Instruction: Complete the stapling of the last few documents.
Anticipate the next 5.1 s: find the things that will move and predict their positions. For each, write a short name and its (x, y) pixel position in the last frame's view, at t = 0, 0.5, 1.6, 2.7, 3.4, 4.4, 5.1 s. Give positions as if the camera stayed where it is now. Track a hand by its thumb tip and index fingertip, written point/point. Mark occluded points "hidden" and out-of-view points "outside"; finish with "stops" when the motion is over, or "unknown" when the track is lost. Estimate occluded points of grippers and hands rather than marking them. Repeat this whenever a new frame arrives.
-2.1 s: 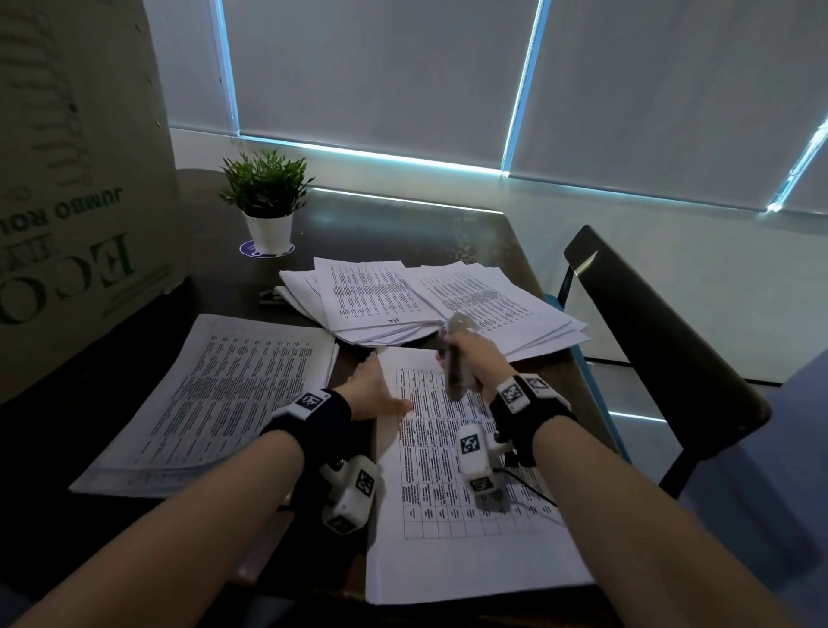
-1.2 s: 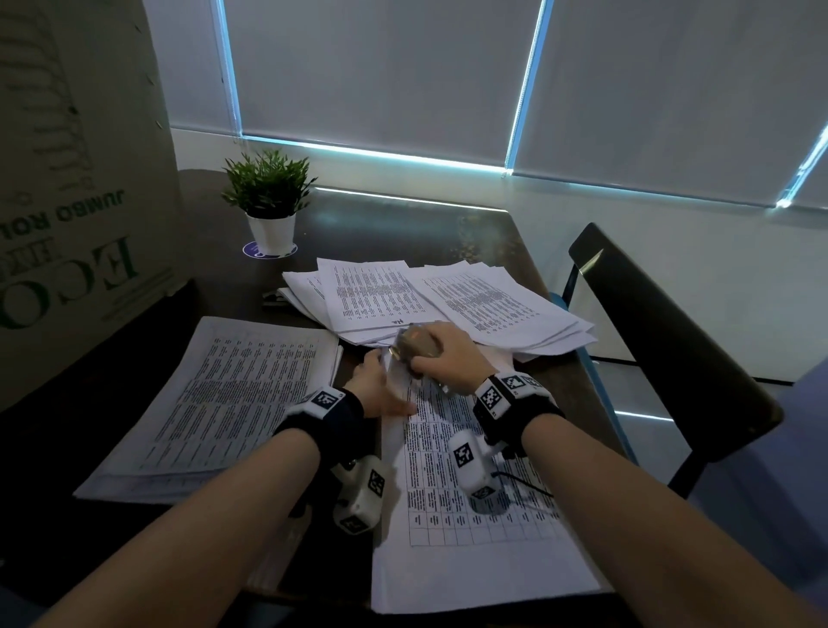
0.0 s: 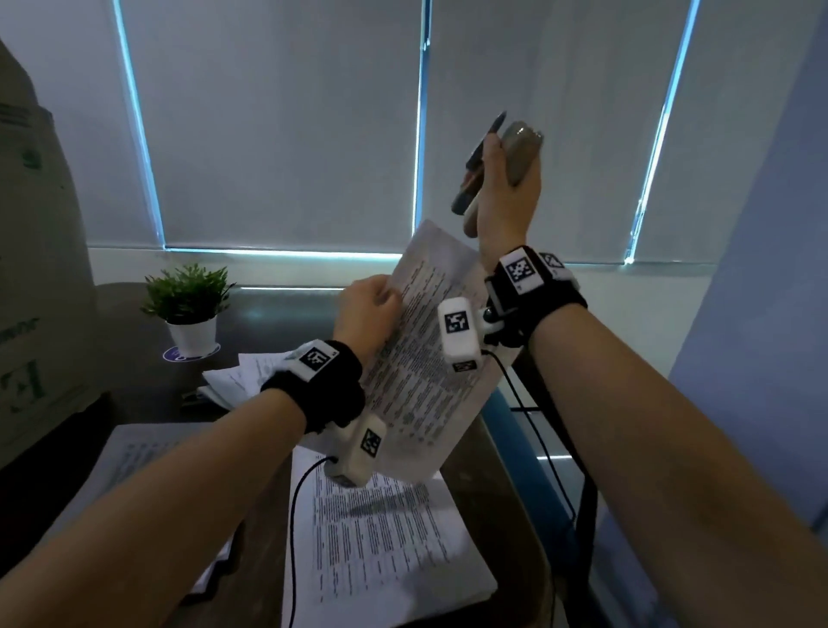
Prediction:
grey stapler with dark pen: (502, 168) (481, 170) (403, 396) (320, 427) (438, 315) (472, 166) (481, 257)
printed paper document: (424, 356) (459, 377) (408, 371) (408, 371) (408, 371) hidden hidden
printed paper document: (378, 537) (378, 537) (378, 537) (385, 524) (364, 326) (448, 374) (416, 337)
left hand: (393, 294)/(393, 311) (432, 284)/(433, 302) (330, 396)/(330, 396) (333, 481)/(296, 444) (300, 274)/(298, 270) (414, 300)/(412, 315) (378, 342)/(382, 344)
right hand: (488, 140)/(493, 150) (461, 149)/(458, 190) (390, 381)/(391, 389) (311, 440)/(324, 438) (415, 301)/(411, 301) (453, 151)/(454, 172) (477, 230)/(471, 250)

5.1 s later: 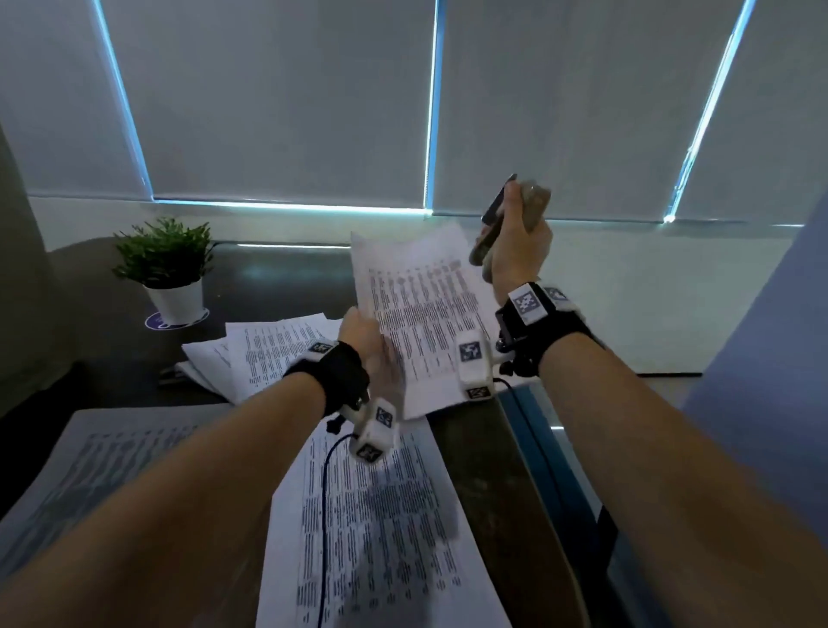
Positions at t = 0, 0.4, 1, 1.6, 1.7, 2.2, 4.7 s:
grey stapler with dark pen: (511, 218) (460, 336) (337, 411) (320, 427) (323, 424) (359, 392) (441, 379)
printed paper document: (424, 317) (408, 355) (390, 362) (390, 362) (390, 362) (390, 362) hidden
printed paper document: (375, 524) (375, 524) (375, 524) (375, 524) (375, 524) (364, 499) (399, 362)
left hand: (378, 322)/(383, 323) (372, 329)/(372, 330) (308, 482)/(256, 448) (310, 483)/(262, 449) (310, 479)/(257, 445) (306, 424)/(316, 425) (353, 357)/(346, 359)
right hand: (509, 179)/(498, 207) (466, 304)/(455, 328) (325, 424)/(324, 422) (311, 444)/(321, 431) (314, 441)/(324, 426) (353, 385)/(355, 386) (433, 361)/(432, 370)

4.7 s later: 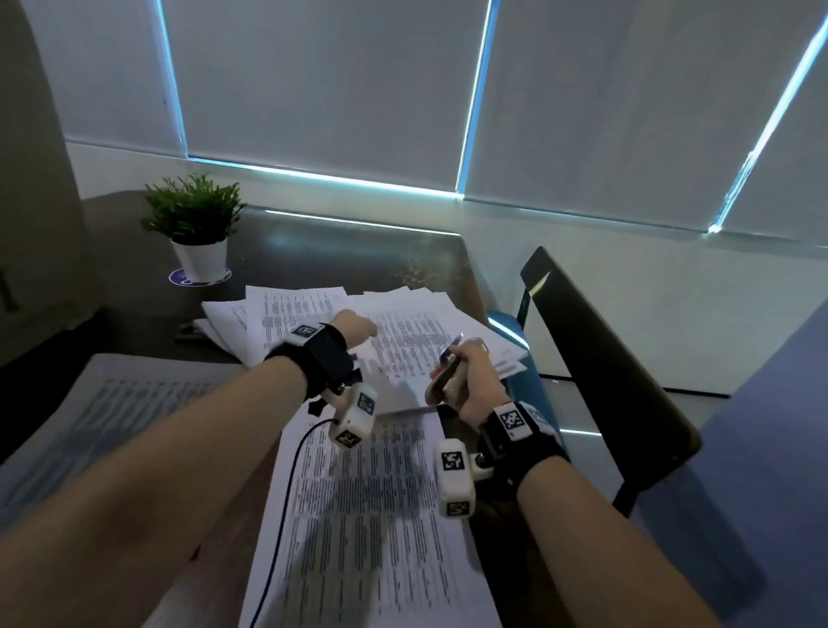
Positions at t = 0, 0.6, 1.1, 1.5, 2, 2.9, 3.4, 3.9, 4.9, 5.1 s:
grey stapler with dark pen: (453, 370) (409, 418) (411, 418) (435, 357) (520, 298) (644, 73) (616, 170) (478, 368) (426, 419) (428, 420)
printed paper document: (366, 518) (366, 518) (362, 511) (341, 355) (393, 325) (473, 385) (459, 387) (412, 341) (411, 355) (411, 355)
printed paper document: hidden hidden hidden (367, 544) (367, 544) (367, 544) (367, 544) (367, 544) (364, 526) (362, 529)
left hand: (365, 337)/(357, 338) (303, 450)/(284, 436) (321, 423)/(310, 413) (265, 279)/(264, 274) (314, 291)/(325, 294) (444, 270)/(440, 294) (413, 327)/(415, 330) (365, 314)/(361, 313) (308, 425)/(305, 419) (332, 407)/(324, 411)
right hand: (447, 351)/(444, 360) (395, 399)/(395, 407) (407, 397)/(401, 411) (418, 313)/(406, 334) (506, 252)/(522, 276) (631, 17)/(595, 84) (611, 123)/(582, 168) (489, 334)/(468, 359) (425, 392)/(418, 413) (429, 394)/(421, 414)

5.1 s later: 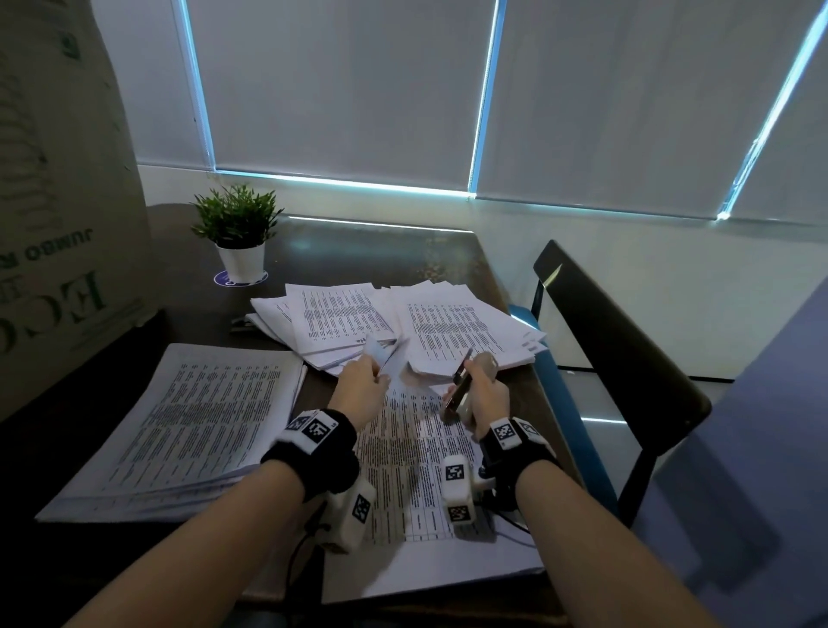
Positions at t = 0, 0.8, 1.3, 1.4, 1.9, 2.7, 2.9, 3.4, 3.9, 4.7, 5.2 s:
grey stapler with dark pen: (466, 387) (489, 294) (660, 84) (648, 85) (650, 92) (530, 342) (469, 376) (462, 394) (477, 356) (500, 285) (636, 54)
printed paper document: (417, 477) (422, 303) (486, 325) (503, 328) (535, 353) (454, 325) (446, 333) (446, 333) (446, 333) hidden hidden
printed paper document: hidden (418, 488) (418, 488) (418, 488) (418, 488) (418, 488) (418, 488) (416, 475) (395, 402) (426, 299) (489, 320)
left hand: (385, 374)/(379, 378) (354, 246)/(365, 242) (464, 238)/(469, 256) (479, 234)/(480, 256) (521, 260)/(525, 271) (419, 314)/(422, 319) (353, 373)/(352, 376) (357, 405)/(350, 394) (351, 351)/(343, 318) (365, 265)/(365, 250) (469, 234)/(459, 253)
right hand: (466, 363)/(459, 383) (474, 262)/(470, 275) (657, 29)/(627, 80) (641, 37)/(612, 86) (635, 60)/(612, 118) (539, 310)/(525, 331) (474, 347)/(463, 366) (466, 368)/(457, 388) (454, 334)/(445, 354) (484, 263)/(481, 275) (615, 12)/(598, 51)

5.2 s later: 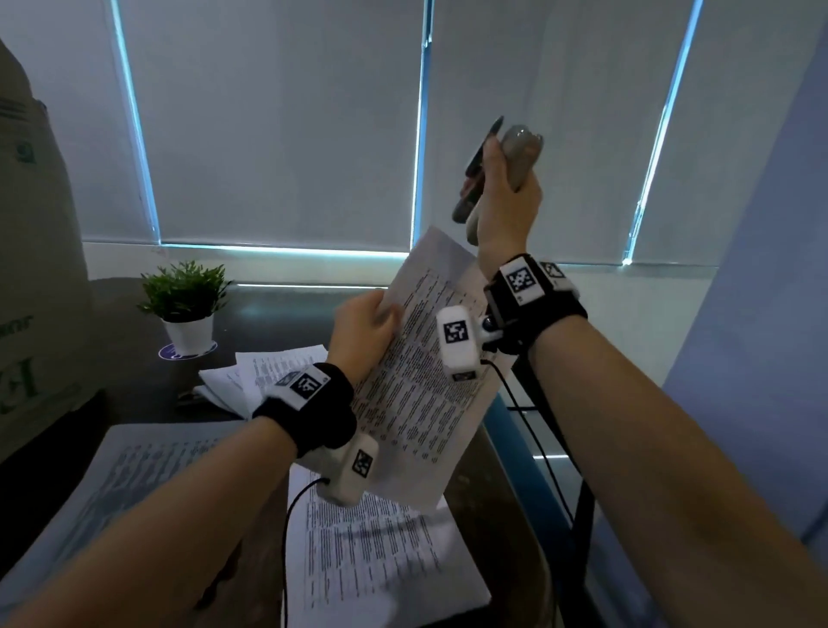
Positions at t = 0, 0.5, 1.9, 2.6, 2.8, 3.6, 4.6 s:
grey stapler with dark pen: (502, 172) (500, 174) (422, 443) (415, 447) (396, 453) (380, 466) (410, 391)
printed paper document: (420, 373) (463, 397) (391, 385) stops
printed paper document: (375, 550) (375, 550) (375, 550) (360, 526) (354, 551) (348, 558) (332, 428)
left hand: (399, 302)/(393, 318) (441, 304)/(433, 316) (325, 477)/(289, 472) (316, 464)/(306, 434) (317, 481)/(330, 435) (312, 499)/(332, 447) (286, 351)/(297, 357)
right hand: (483, 146)/(476, 169) (484, 147)/(475, 195) (423, 411)/(414, 436) (417, 418)/(412, 444) (389, 426)/(387, 448) (371, 458)/(357, 427) (396, 381)/(383, 378)

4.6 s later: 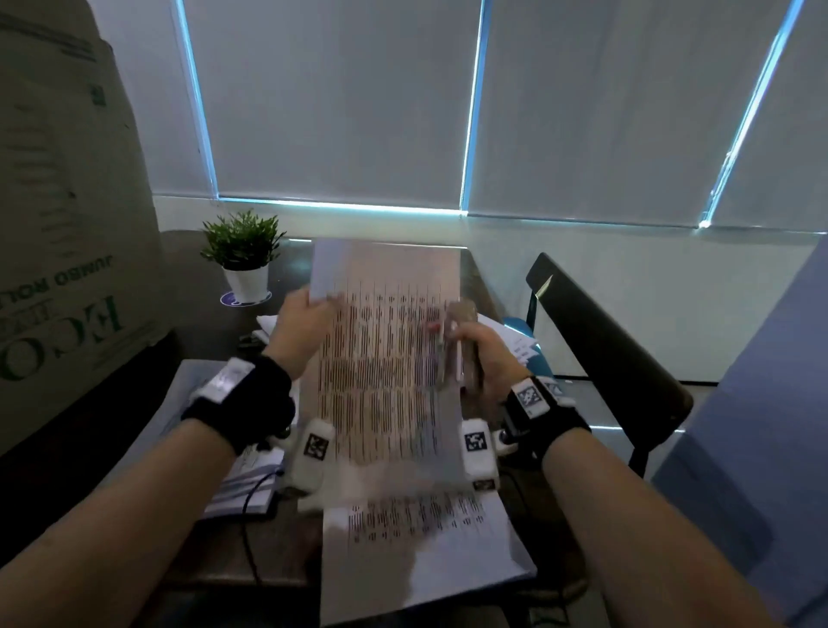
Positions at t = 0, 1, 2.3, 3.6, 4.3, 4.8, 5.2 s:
grey stapler with dark pen: (461, 342) (556, 85) (572, 113) (453, 399) (455, 398) (449, 319) (478, 322)
printed paper document: (384, 369) (491, 331) (530, 357) (443, 340) (443, 340) (443, 340) hidden
printed paper document: (417, 544) (417, 544) (417, 544) (417, 544) (401, 483) (371, 334) (409, 305)
left hand: (339, 293)/(349, 300) (479, 250)/(479, 260) (511, 298)/(506, 303) (349, 428)/(332, 419) (354, 406)/(345, 392) (306, 268)/(311, 261) (345, 279)/(351, 292)
right hand: (447, 330)/(432, 329) (531, 72)/(533, 85) (555, 80)/(548, 135) (470, 364)/(444, 389) (472, 368)/(446, 389) (429, 287)/(419, 317) (466, 290)/(481, 295)

